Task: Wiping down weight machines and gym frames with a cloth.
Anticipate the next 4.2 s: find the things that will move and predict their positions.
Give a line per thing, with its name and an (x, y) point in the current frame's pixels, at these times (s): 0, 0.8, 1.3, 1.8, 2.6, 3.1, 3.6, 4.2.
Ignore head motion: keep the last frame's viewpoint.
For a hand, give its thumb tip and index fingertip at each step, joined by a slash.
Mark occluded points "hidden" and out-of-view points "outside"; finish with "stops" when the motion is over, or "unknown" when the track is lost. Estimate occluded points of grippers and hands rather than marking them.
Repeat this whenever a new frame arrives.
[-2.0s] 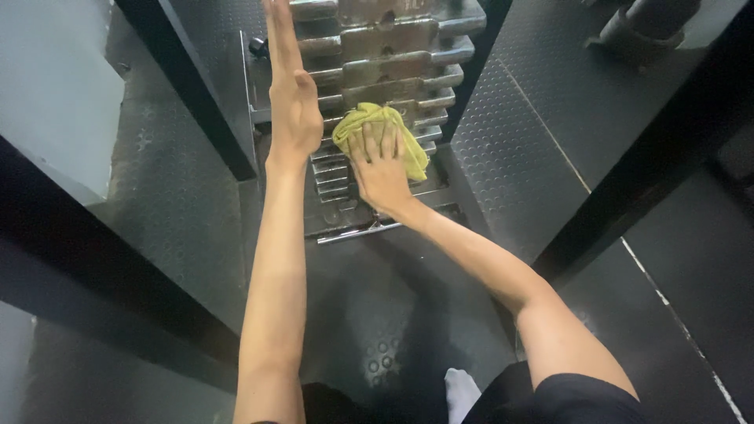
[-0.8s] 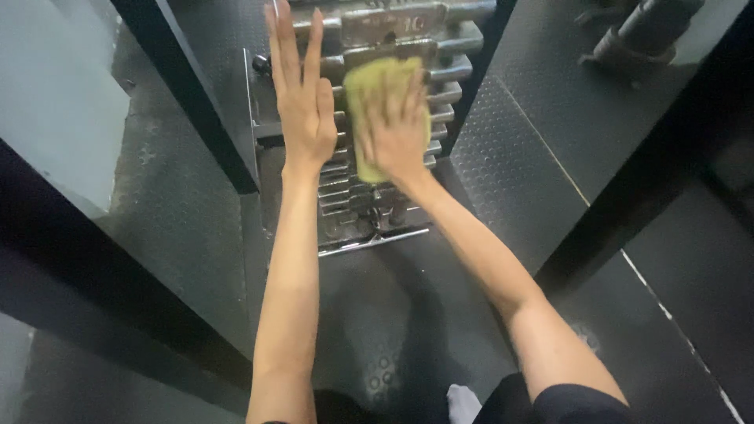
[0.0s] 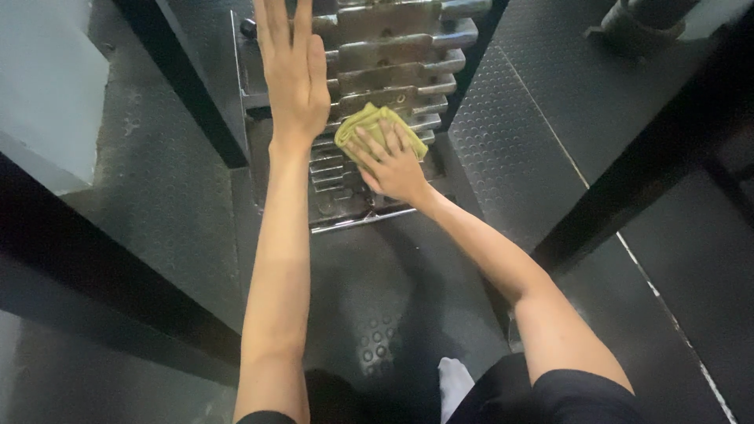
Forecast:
yellow cleaning cloth: (381, 135) (403, 162) (380, 190) (383, 204) (383, 186) (380, 205) (377, 203) (385, 257)
metal weight selector pin: hidden (373, 137) (369, 143) (370, 149) (391, 108) (380, 127) (375, 132) (362, 200)
right hand: (359, 164)/(347, 142) (393, 176)/(385, 153) (368, 146)/(372, 175) (377, 161)/(368, 175) (392, 141)/(384, 156) (380, 155)/(372, 170) (375, 155)/(372, 172) (370, 220)/(370, 223)

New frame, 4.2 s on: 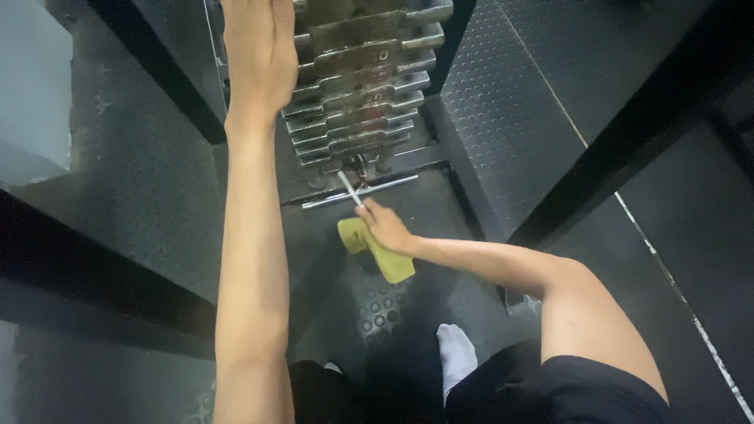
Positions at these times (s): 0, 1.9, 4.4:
yellow cleaning cloth: (377, 249) (361, 146) (339, 188)
metal weight selector pin: (351, 191) (369, 84) (381, 69)
left hand: (284, 1)/outside (289, 1)/outside outside
right hand: (360, 211)/(361, 214) (377, 96)/(366, 113) (362, 195)/(349, 166)

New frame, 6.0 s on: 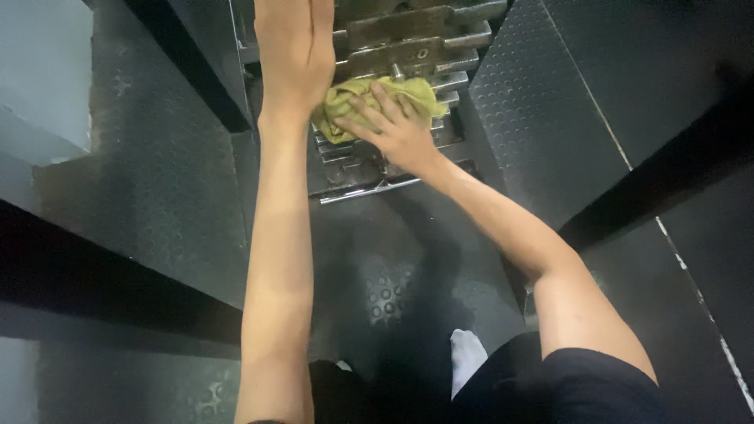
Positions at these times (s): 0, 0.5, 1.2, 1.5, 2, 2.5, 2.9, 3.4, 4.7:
yellow cleaning cloth: (375, 108) (376, 145) (471, 41) (454, 71) (433, 111) (395, 140) outside (424, 58) (438, 39)
right hand: (365, 121)/(337, 114) (389, 164)/(354, 157) (474, 33)/(499, 45) (427, 87)/(421, 72) (428, 141)/(408, 121) (396, 155)/(393, 135) (415, 54)/outside (398, 95)/(380, 48) (418, 66)/(400, 11)

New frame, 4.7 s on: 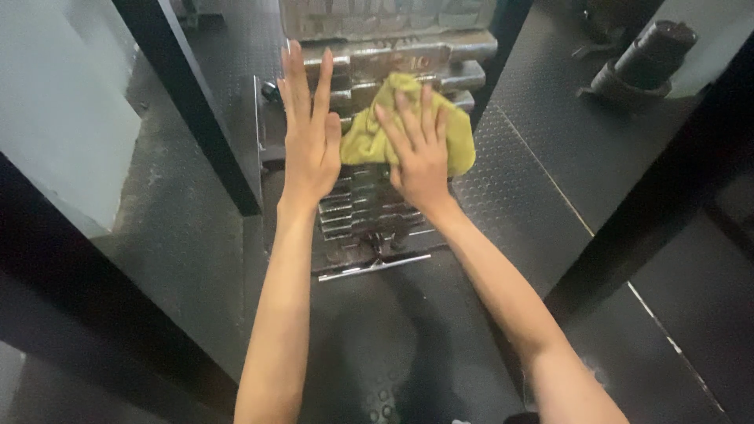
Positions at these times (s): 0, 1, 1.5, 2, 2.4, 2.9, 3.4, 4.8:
yellow cleaning cloth: (406, 126) (479, 215) (528, 354) (723, 323) (654, 127) (698, 134) (707, 88) (609, 30)
left hand: (340, 108)/(330, 59) (394, 173)/(385, 143) (416, 229)/(400, 195) (449, 301)/(425, 265) (626, 270)/(599, 225) (620, 188)/(588, 165) (655, 140)/(615, 131) (656, 76)/(600, 93)
right hand: (393, 145)/(377, 109) (478, 228)/(470, 214) (550, 351)/(525, 337) (730, 323)/outside (627, 176)/(659, 89) (653, 173)/(691, 90) (683, 87)/(692, 20) (618, 36)/outside

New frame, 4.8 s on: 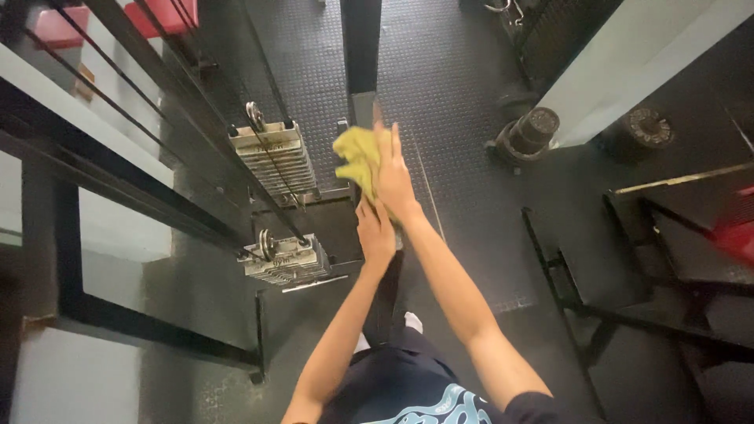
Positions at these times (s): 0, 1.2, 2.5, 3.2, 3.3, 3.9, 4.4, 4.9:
yellow cleaning cloth: (362, 159) (391, 158) (409, 154) (408, 156) (409, 160) (386, 166) (390, 160) (391, 167)
left hand: (376, 199)/(366, 193) (391, 194)/(387, 187) (399, 190)/(393, 189) (400, 190)/(390, 183) (401, 190)/(392, 187) (390, 198)/(375, 193) (372, 183)/(361, 167) (384, 174)/(364, 155)
right hand: (372, 161)/(379, 127) (400, 164)/(398, 134) (406, 143)/(407, 114) (403, 156)/(404, 148) (409, 155)/(409, 152) (400, 162)/(400, 154) (385, 195)/(392, 160) (384, 227)/(399, 186)

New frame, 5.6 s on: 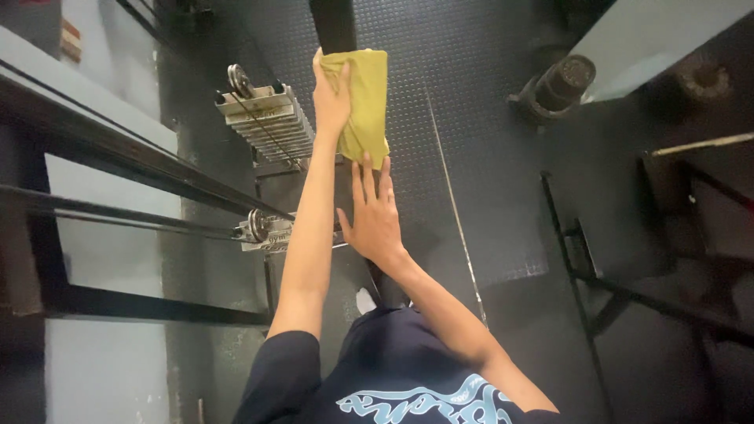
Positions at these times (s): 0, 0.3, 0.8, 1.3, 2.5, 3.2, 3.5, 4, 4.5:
yellow cleaning cloth: (357, 104) (351, 100) (390, 182) (388, 210) outside outside outside outside outside
left hand: (345, 66)/(322, 46) (334, 77)/(318, 67) (382, 243)/(352, 219) (388, 207)/(365, 181) outside outside outside outside outside
right hand: (339, 210)/(356, 163) (344, 200)/(356, 164) (356, 219)/(359, 185) (376, 181)/(385, 148) outside outside outside outside outside

